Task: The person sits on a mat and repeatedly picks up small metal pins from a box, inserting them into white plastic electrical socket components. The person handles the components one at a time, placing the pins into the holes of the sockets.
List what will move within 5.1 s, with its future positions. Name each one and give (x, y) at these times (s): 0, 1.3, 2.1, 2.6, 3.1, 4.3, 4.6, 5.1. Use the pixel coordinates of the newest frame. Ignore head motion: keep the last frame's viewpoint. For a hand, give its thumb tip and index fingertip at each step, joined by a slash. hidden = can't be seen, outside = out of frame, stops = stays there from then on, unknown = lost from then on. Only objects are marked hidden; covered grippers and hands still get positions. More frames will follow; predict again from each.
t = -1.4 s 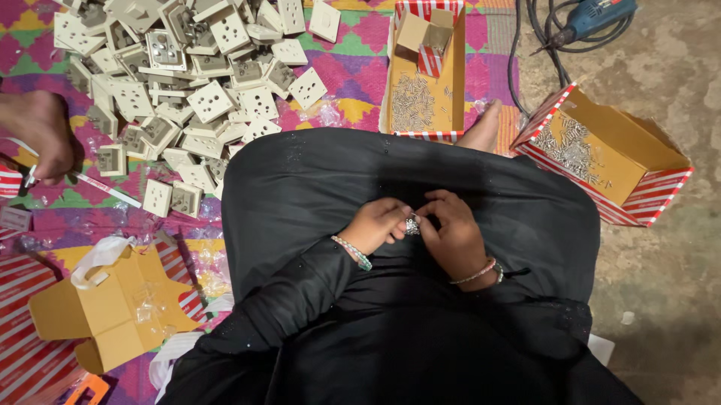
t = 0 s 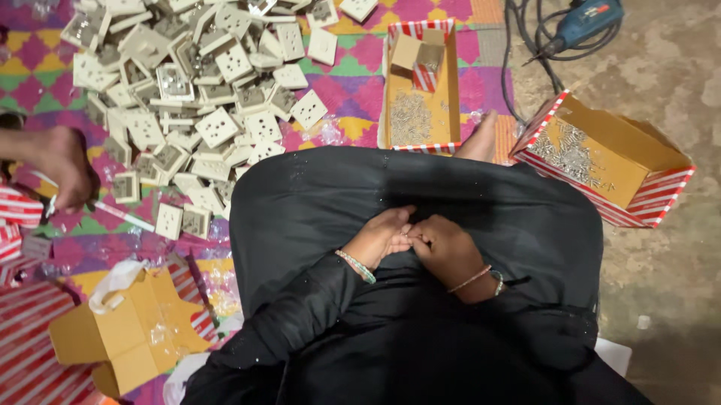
small cluster of metal pins: (410, 235) (428, 236) (413, 237) stops
left hand: (402, 213)/(412, 210) (423, 236)/(421, 234) (416, 226)/(413, 214) (417, 225)/(416, 228) stops
right hand: (412, 235)/(413, 232) (472, 196)/(449, 187) (424, 233)/(420, 221) (424, 230)/(424, 227) (424, 231)/(420, 225) (421, 233)/(425, 230) stops

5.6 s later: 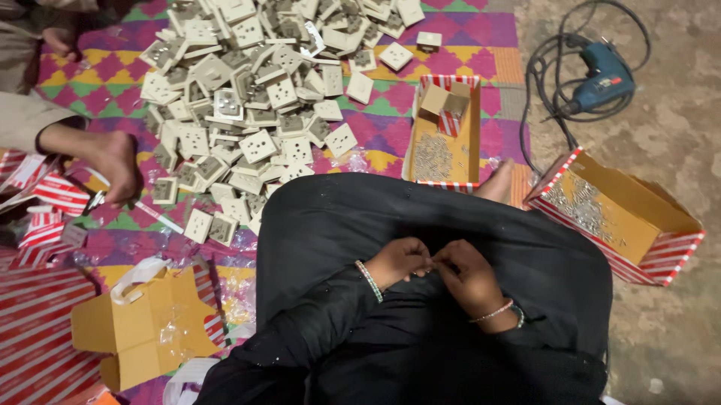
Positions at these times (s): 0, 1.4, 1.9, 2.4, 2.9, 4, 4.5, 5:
left hand: (426, 260)/(427, 262) (430, 258)/(428, 261) (430, 257)/(429, 259) (424, 254)/(428, 266) (424, 254)/(425, 267) (423, 256)/(419, 271) (423, 256)/(419, 273) (422, 267)/(419, 277)

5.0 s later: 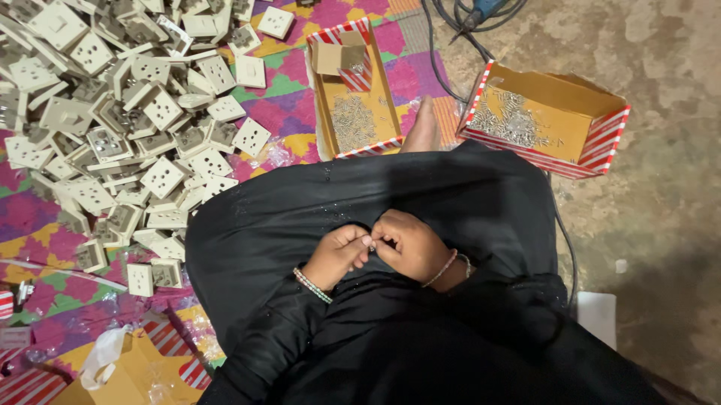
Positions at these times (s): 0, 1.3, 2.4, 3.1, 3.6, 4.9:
small cluster of metal pins: (372, 244) (371, 241) (366, 227) hidden hidden hidden
left hand: (366, 238)/(367, 248) (365, 233)/(364, 243) (353, 208)/(353, 214) (380, 239)/(383, 221) (384, 235)/(380, 230) (383, 245)/(377, 244)
right hand: (376, 243)/(378, 238) (591, 102)/(567, 98) (500, 76)/(495, 65) (562, 113)/(564, 106) (516, 137)/(517, 127) (519, 132)/(514, 128)

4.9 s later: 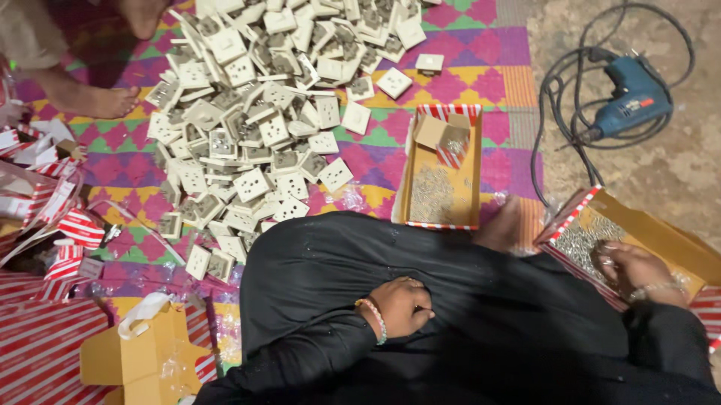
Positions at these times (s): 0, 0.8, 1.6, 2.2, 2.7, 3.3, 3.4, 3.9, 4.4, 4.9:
handful of metal pins: (606, 259) (656, 253) (508, 287) (406, 311) (420, 304) (404, 321) (404, 325) (403, 327) (411, 324) (416, 320)
left hand: (429, 314)/(423, 311) (430, 314)/(422, 307) (414, 288)/(435, 294) (430, 278)/(437, 286) (423, 277)/(433, 292) (417, 311)/(422, 313) (417, 316)/(420, 315) (416, 316)/(420, 318) (422, 319)/(420, 318) (422, 317)/(418, 319)
right hand: (612, 250)/(606, 243) (676, 230)/(658, 232) (405, 311)/(405, 304) (388, 353)/(381, 345) (398, 340)/(394, 327) (415, 337)/(420, 331) (415, 336)/(421, 329) (417, 339)/(419, 334) stops

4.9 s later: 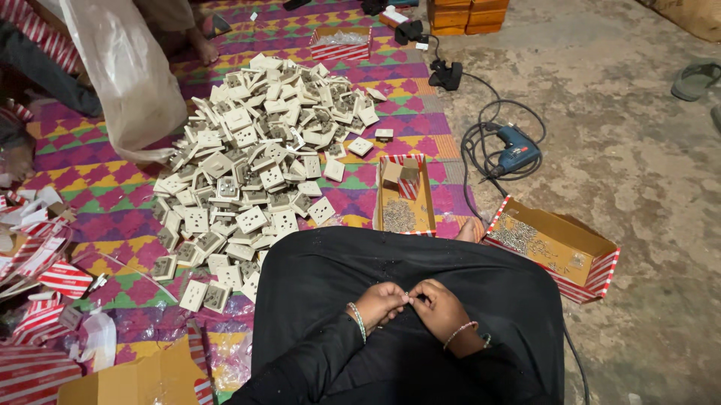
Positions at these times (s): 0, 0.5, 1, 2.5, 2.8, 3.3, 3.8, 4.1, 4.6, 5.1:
handful of metal pins: (402, 301) (403, 301) (394, 308) (403, 306) (403, 306) (374, 294) (375, 295) (379, 301) (396, 308) (393, 306)
left hand: (407, 297)/(403, 301) (407, 297)/(406, 303) (402, 289)/(406, 305) (407, 300)/(405, 311) (403, 297)/(402, 311) (371, 267)/(383, 284) (375, 270)/(383, 286) (385, 277)/(388, 290) (405, 303)/(403, 307) (400, 295)/(403, 304)
right hand: (411, 300)/(413, 298) (412, 299)/(414, 297) (415, 300)/(418, 297) (413, 304)/(416, 302) (414, 305)/(416, 304) (410, 308)/(406, 305) (388, 340)/(387, 339) (395, 316)/(397, 317) (407, 305)/(408, 302) (409, 301)/(408, 299)

